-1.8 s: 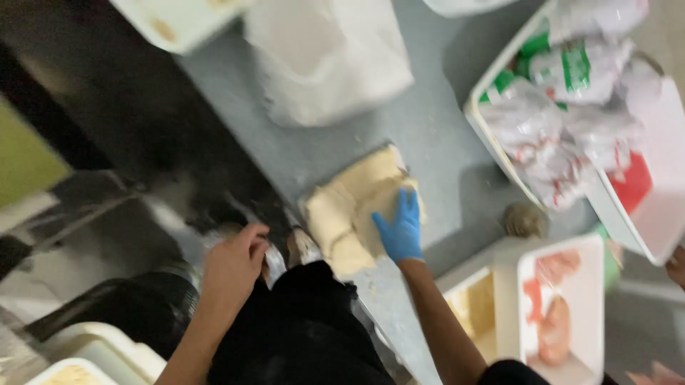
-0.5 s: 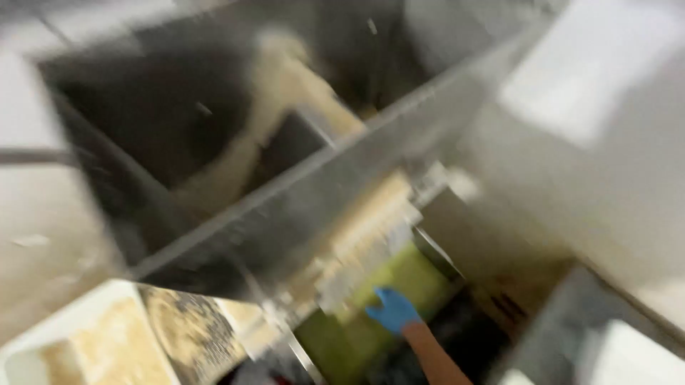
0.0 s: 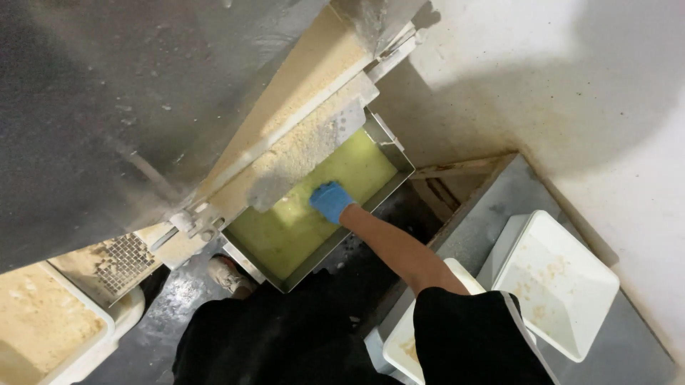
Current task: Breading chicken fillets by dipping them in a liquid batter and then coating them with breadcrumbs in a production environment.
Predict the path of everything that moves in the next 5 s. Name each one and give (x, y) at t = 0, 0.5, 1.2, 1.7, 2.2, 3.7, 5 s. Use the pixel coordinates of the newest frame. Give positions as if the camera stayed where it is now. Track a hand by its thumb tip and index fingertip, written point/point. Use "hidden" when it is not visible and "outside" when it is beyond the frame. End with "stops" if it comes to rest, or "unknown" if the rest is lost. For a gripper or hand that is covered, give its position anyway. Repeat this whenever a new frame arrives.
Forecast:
chicken fillet: hidden (304, 206) (301, 204) (322, 193) (310, 121) hidden (105, 176)
right hand: (319, 202)/(316, 202) (315, 203)/(319, 204) (305, 196)/(318, 201) (325, 196)/(329, 188) (310, 106)/(309, 97) (296, 213)/(303, 200) (310, 212)/(317, 214)

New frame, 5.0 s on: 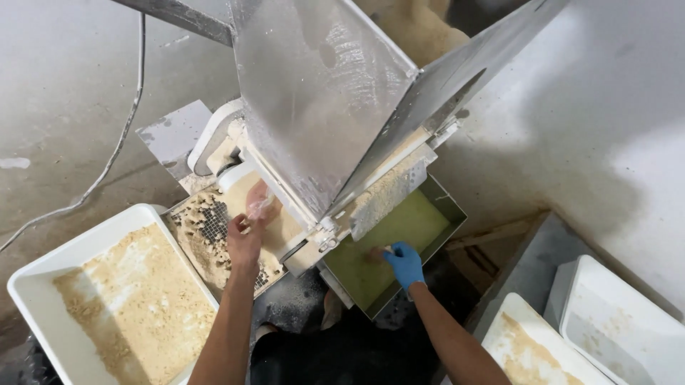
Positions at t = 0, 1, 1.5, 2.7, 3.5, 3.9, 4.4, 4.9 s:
chicken fillet: (258, 205) (177, 210) (340, 254) hidden hidden hidden (262, 223) (217, 222)
chicken fillet: (378, 255) (398, 235) (405, 229) (380, 128) hidden hidden hidden hidden
chicken fillet: hidden hidden hidden hidden hidden (388, 244) (400, 237) (397, 233)
left hand: (265, 216)/(242, 219) (196, 204)/(200, 221) (368, 239)/(360, 227) (232, 353)/(212, 347) (261, 255)/(240, 245) (265, 213)/(233, 219) (253, 217)/(250, 222) (198, 231)/(191, 219)
right hand: (385, 253)/(390, 256) (416, 218)/(402, 218) (410, 215)/(404, 212) (372, 216)/(363, 203) (389, 238)/(392, 244) (392, 237)/(390, 231) (398, 219)/(396, 222) (391, 232)/(388, 223)

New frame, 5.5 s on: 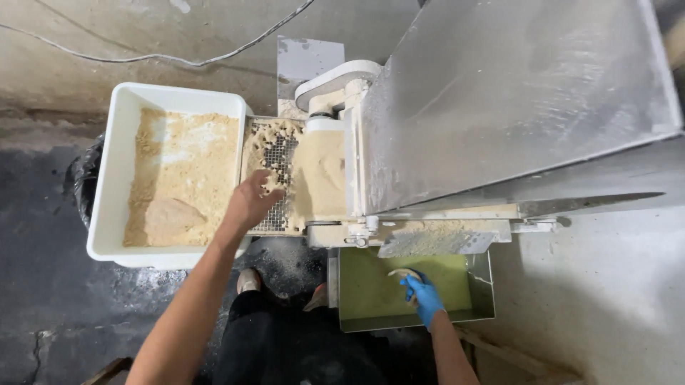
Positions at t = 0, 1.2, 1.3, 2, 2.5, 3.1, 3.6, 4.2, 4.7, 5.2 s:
chicken fillet: hidden (277, 147) (297, 142) (291, 162) (336, 245) (451, 180) (439, 184) hidden hidden hidden
chicken fillet: (405, 278) (395, 277) (397, 277) (395, 271) (396, 273) (413, 282) (466, 188) (427, 178) stops
left hand: (281, 190)/(270, 172) (271, 157)/(263, 151) (282, 145)/(278, 139) (285, 150)/(273, 133) (334, 247)/(336, 217) (424, 205)/(423, 195) unknown
right hand: (407, 275)/(403, 273) (425, 273)/(423, 272) (425, 283)/(428, 284) (423, 270)/(418, 264) (421, 276)/(417, 269) (446, 283)/(444, 282) (497, 201)/(502, 195) (366, 291)/(368, 264) (356, 285)/(352, 266) (363, 281)/(366, 264)

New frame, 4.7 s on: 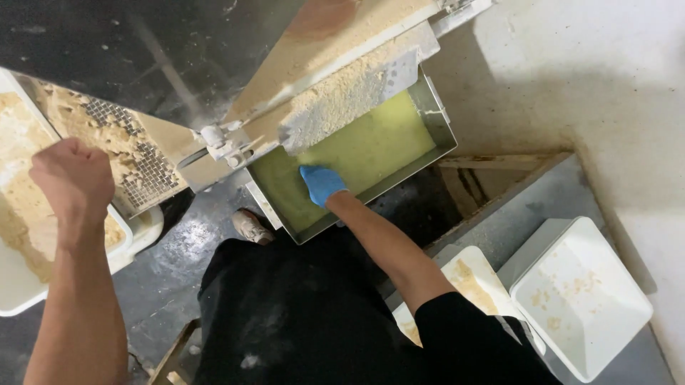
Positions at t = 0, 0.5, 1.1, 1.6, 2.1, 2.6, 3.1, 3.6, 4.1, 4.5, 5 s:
chicken fillet: hidden hidden (146, 108) (87, 91) outside (66, 231) stops
chicken fillet: (323, 16) (323, 16) hidden hidden hidden hidden hidden (146, 115) (73, 86) (51, 129) (140, 186)
chicken fillet: hidden (307, 172) (319, 171) (329, 169) (333, 161) (351, 160) (363, 149) (356, 143) (363, 7) (312, 27) (283, 16)
left hand: (89, 165)/(87, 166) (151, 89)/(99, 72) (134, 96)/(122, 95) (85, 92)/(73, 89) outside (40, 237)/outside (138, 104)/(130, 105) (125, 118)/(116, 111) outside outside (95, 181)/(94, 165)
right hand: (314, 186)/(302, 170) (310, 183)/(309, 163) (310, 175)/(303, 167) (322, 181)/(329, 173) (333, 172)/(342, 168) (351, 167)/(361, 159) (365, 152)/(371, 145) (371, 139)/(368, 130) (384, 7)/outside (276, 135)/(276, 116) (249, 53)/(253, 63)

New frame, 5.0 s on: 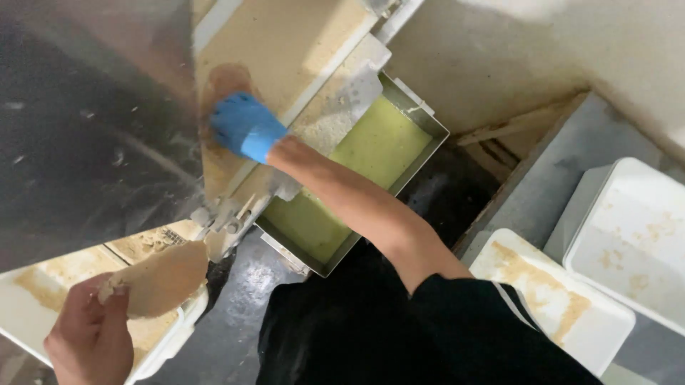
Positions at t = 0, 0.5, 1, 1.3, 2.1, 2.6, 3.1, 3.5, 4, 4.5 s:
chicken fillet: (161, 280) (249, 254) (258, 85) (260, 79) hidden hidden hidden hidden hidden (138, 238)
chicken fillet: (228, 91) (211, 115) hidden hidden (157, 218) (135, 238) (108, 263) (281, 218) (247, 91) hidden
chicken fillet: hidden hidden hidden hidden hidden (334, 186) (343, 178) (351, 179) (357, 176) (365, 175)
left hand: (117, 294)/(115, 279) (238, 253)/(239, 237) (264, 116)/(263, 94) (292, 297)/(287, 266) (134, 215)/(138, 219) unknown
right hand: (217, 130)/(224, 137) (330, 139)/(327, 136) (361, 187)/(359, 183) (323, 212)/(319, 197) (338, 198)/(329, 184) (328, 188)/(340, 189) (349, 184)/(340, 162) (352, 171)/(361, 164) (364, 149)/(363, 159) (364, 173)/(369, 166)

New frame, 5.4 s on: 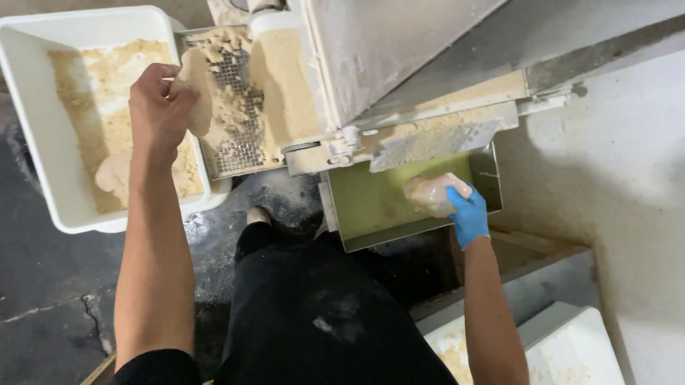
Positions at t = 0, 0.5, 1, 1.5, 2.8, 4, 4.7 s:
chicken fillet: (194, 92) (151, 171) (151, 171) (151, 171) (151, 171) hidden hidden
chicken fillet: hidden hidden hidden (250, 101) (212, 89) (122, 175) (122, 175)
chicken fillet: (435, 194) (424, 201) (443, 192) (486, 104) hidden hidden hidden
left hand: (188, 94)/(180, 81) (163, 152)/(140, 131) (266, 67)/(253, 69) (242, 89)/(229, 89) (195, 73)/(179, 73) (86, 149)/(83, 147) (246, 80)/(247, 91)
right hand: (451, 188)/(450, 179) (439, 194)/(437, 188) (460, 186)/(461, 174) (501, 93)/(489, 83) (405, 118)/(392, 113) (397, 223)/(396, 226) (375, 213)/(375, 203)

